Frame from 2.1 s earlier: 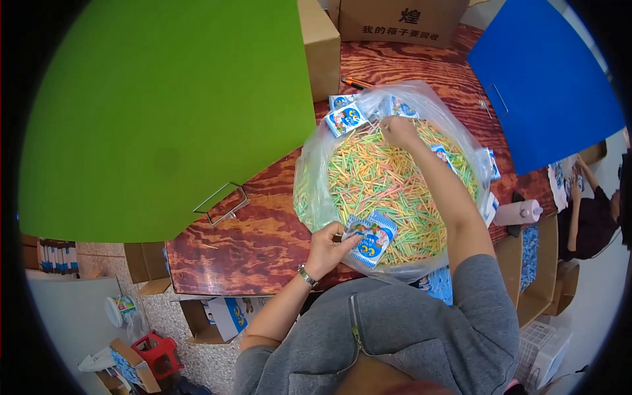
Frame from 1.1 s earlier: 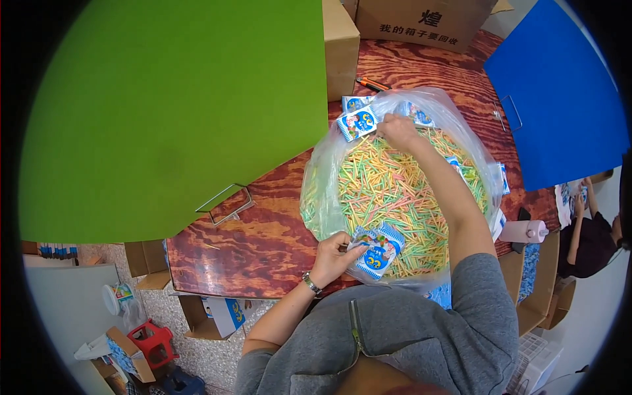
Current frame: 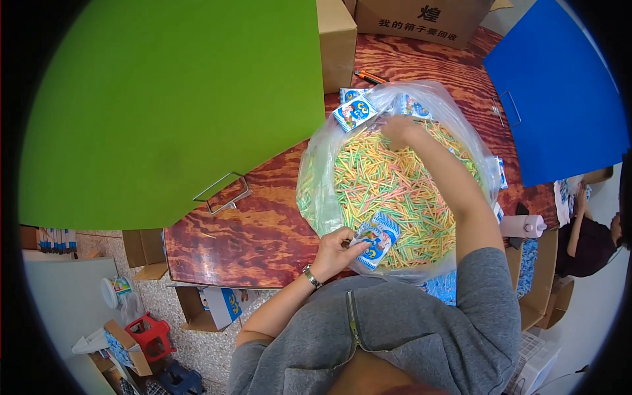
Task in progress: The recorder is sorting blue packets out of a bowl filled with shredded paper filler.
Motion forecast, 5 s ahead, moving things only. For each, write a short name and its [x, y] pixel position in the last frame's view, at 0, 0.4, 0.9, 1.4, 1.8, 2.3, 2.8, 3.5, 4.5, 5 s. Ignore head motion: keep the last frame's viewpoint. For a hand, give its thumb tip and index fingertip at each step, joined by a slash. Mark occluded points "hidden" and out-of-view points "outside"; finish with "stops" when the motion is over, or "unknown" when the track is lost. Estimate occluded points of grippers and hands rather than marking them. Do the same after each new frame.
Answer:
blue and white candy packet: [370, 242] [370, 244] [369, 216] [380, 191] [359, 198] [358, 198] [357, 197] [345, 215] [342, 207] [342, 207]
blue and white candy packet: [381, 238] [381, 238] [381, 238] [381, 238] [381, 238] [381, 238] [381, 238] [371, 236] stops
bunch of pastel candy sticks: hidden hidden [401, 152] [405, 198] [401, 186] [376, 190] [364, 189] hidden hidden hidden
left hand: [366, 246]/[353, 246] [366, 245]/[353, 247] [369, 228]/[365, 224] [384, 201]/[386, 192] [358, 208]/[344, 207] [358, 206]/[347, 202] [360, 210]/[351, 196] [349, 208]/[338, 200] [366, 230]/[354, 232] [364, 234]/[352, 238]
right hand: [392, 144]/[388, 135] [387, 146]/[385, 134] [393, 152]/[398, 152] [400, 198]/[397, 206] [393, 192]/[398, 199] [384, 201]/[388, 186] [386, 210]/[385, 184] [383, 228]/[395, 215] [381, 200]/[372, 189] [385, 167]/[391, 153]

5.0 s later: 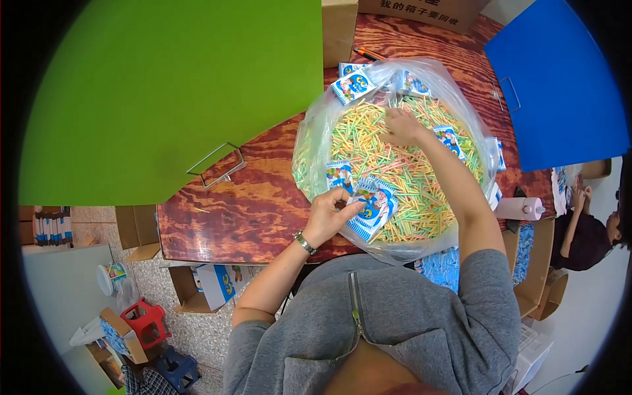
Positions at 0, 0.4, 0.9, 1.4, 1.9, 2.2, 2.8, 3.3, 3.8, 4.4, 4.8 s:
blue and white candy packet: [367, 206] [370, 205] [375, 163] [383, 155] [376, 163] [381, 165] [366, 160] [341, 185] [337, 180] stops
blue and white candy packet: hidden hidden [372, 210] [372, 210] [372, 210] [372, 210] [372, 210] [372, 210] [371, 196] [371, 209] [370, 206]
bunch of pastel candy sticks: hidden hidden [422, 143] [417, 167] [403, 159] [397, 155] hidden hidden hidden hidden hidden
left hand: [362, 205]/[350, 208] [367, 202]/[356, 205] [375, 175]/[376, 170] [383, 165]/[380, 163] [372, 173]/[361, 170] [371, 173]/[364, 170] [369, 176]/[361, 148] [316, 188]/[313, 165] [337, 202]/[339, 193] [367, 205]/[361, 205] [361, 202]/[350, 203]
right hand: [384, 141]/[391, 128] [392, 125]/[395, 113] [418, 138]/[413, 142] [414, 164]/[413, 173] [404, 169]/[416, 164] [405, 164]/[414, 158] [381, 167]/[364, 133] [360, 182]/[355, 176] [373, 186]/[373, 172] [375, 196]/[379, 191] [387, 126]/[388, 114]

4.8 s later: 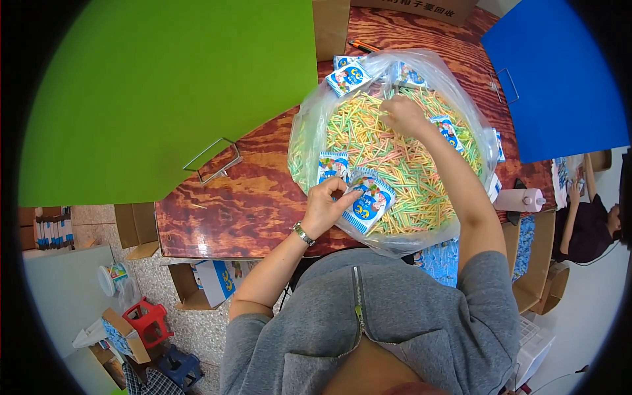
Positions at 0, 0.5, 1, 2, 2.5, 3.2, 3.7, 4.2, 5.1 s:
blue and white candy packet: [365, 199] [366, 198] [366, 198] [362, 135] [364, 148] [361, 151] [353, 149] [354, 149] [370, 144]
bunch of pastel candy sticks: hidden hidden hidden [420, 150] [391, 132] [384, 148] [379, 149] [375, 149] hidden
left hand: [356, 195]/[345, 196] [355, 197]/[347, 198] [361, 197]/[349, 199] [366, 145]/[362, 147] [365, 161]/[350, 161] [359, 164]/[349, 164] [351, 158]/[340, 158] [342, 164]/[341, 160] [358, 163]/[356, 153]
right hand: [380, 118]/[381, 107] [368, 137]/[374, 121] [369, 126]/[377, 116] [410, 148]/[407, 151] [390, 149]/[391, 128] [388, 162]/[382, 144] [387, 168]/[371, 125] [384, 166]/[361, 119] [393, 170]/[352, 109]

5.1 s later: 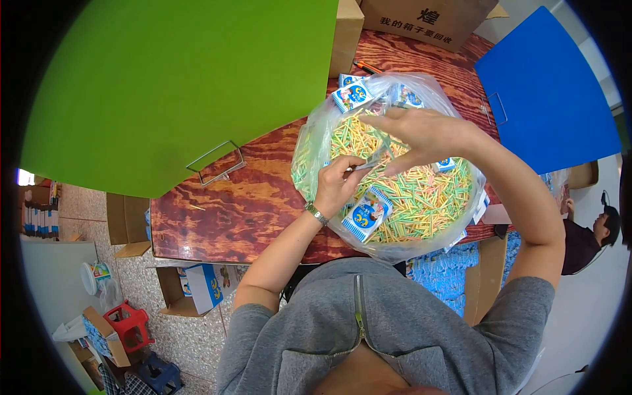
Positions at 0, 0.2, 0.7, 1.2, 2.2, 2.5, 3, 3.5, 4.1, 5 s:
blue and white candy packet: [374, 156] [371, 153] [338, 180] [340, 179] [337, 175] [337, 175] [337, 175] [337, 175] [337, 175] hidden
blue and white candy packet: [366, 214] [366, 214] [366, 214] [368, 211] [360, 184] [361, 186] [358, 149] [388, 145] [355, 147] [347, 172]
bunch of pastel candy sticks: hidden hidden hidden hidden hidden hidden [395, 141] [402, 170] [403, 156] [386, 160]
left hand: [362, 172]/[362, 162] [366, 166]/[363, 157] [336, 199]/[337, 187] [353, 204]/[355, 191] [356, 193]/[347, 194] [356, 195]/[349, 195] [359, 155]/[361, 152] [385, 148]/[390, 146] [358, 157]/[354, 161] [348, 180]/[342, 182]
right hand: [397, 178]/[364, 121] [392, 161]/[376, 106] [344, 180]/[345, 168] [388, 203]/[384, 191] [371, 136]/[377, 127] [367, 136]/[370, 128] [391, 144]/[394, 148] [394, 171]/[390, 180] [397, 160]/[400, 161] [384, 168]/[388, 160]

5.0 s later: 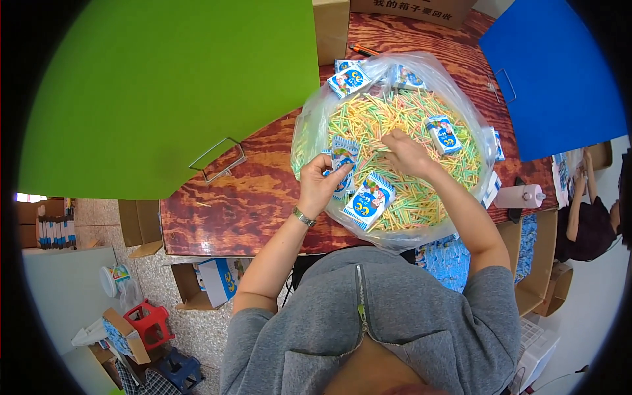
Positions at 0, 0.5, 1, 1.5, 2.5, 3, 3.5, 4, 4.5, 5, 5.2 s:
blue and white candy packet: [368, 201] [368, 201] [368, 201] [368, 201] [369, 198] [373, 198] [364, 190] [360, 190] [360, 189] [377, 116] [395, 110]
bunch of pastel candy sticks: [387, 144] [387, 135] [370, 148] [354, 148] hidden hidden hidden hidden hidden hidden hidden
left hand: [346, 168]/[339, 170] [351, 165]/[336, 158] [349, 166]/[339, 157] [362, 171]/[349, 146] [339, 192]/[341, 179] [369, 199]/[364, 196] [356, 189]/[343, 190] [354, 191]/[340, 193] [355, 189]/[343, 192] [374, 113]/[380, 112] [390, 109]/[394, 108]
right hand: [385, 153]/[389, 145] [381, 145]/[389, 145] [379, 161]/[387, 146] [368, 152]/[355, 132] [384, 188]/[386, 176] [380, 186]/[381, 178] [385, 110]/[383, 101] [378, 116]/[373, 104] [381, 108]/[379, 103] [399, 134]/[399, 146] [401, 144]/[397, 150]

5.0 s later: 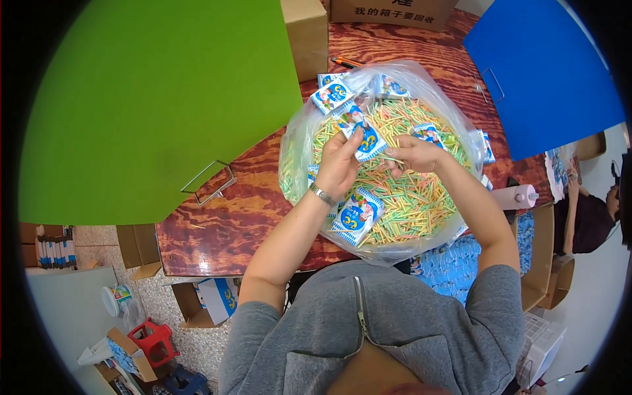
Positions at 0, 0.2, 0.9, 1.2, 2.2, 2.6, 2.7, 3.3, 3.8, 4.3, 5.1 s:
blue and white candy packet: [361, 133] [379, 126] [367, 139] [358, 159] [358, 170] [340, 177] [333, 182] [328, 186] [326, 175] stops
blue and white candy packet: [357, 215] [357, 215] [357, 215] [357, 215] [357, 215] [357, 215] [357, 215] [358, 213] [366, 197] [348, 179] [339, 185]
bunch of pastel candy sticks: [392, 153] [393, 161] [400, 158] [399, 145] [375, 164] hidden hidden hidden hidden hidden hidden
left hand: [359, 130]/[365, 128] [374, 124]/[379, 123] [371, 145]/[365, 149] [359, 169]/[344, 170] [348, 177]/[345, 171] [345, 188]/[338, 177] [336, 195]/[330, 184] [331, 205]/[333, 196] [361, 192]/[357, 191] [346, 189]/[337, 190] [340, 192]/[333, 193]
right hand: [386, 148]/[387, 159] [389, 157]/[385, 163] [393, 158]/[390, 164] [394, 158]/[384, 140] [380, 183]/[352, 139] [356, 177]/[346, 157] [348, 179]/[344, 166] [372, 202]/[376, 190] [371, 189]/[371, 174] [355, 161]/[348, 159] [360, 143]/[359, 134]

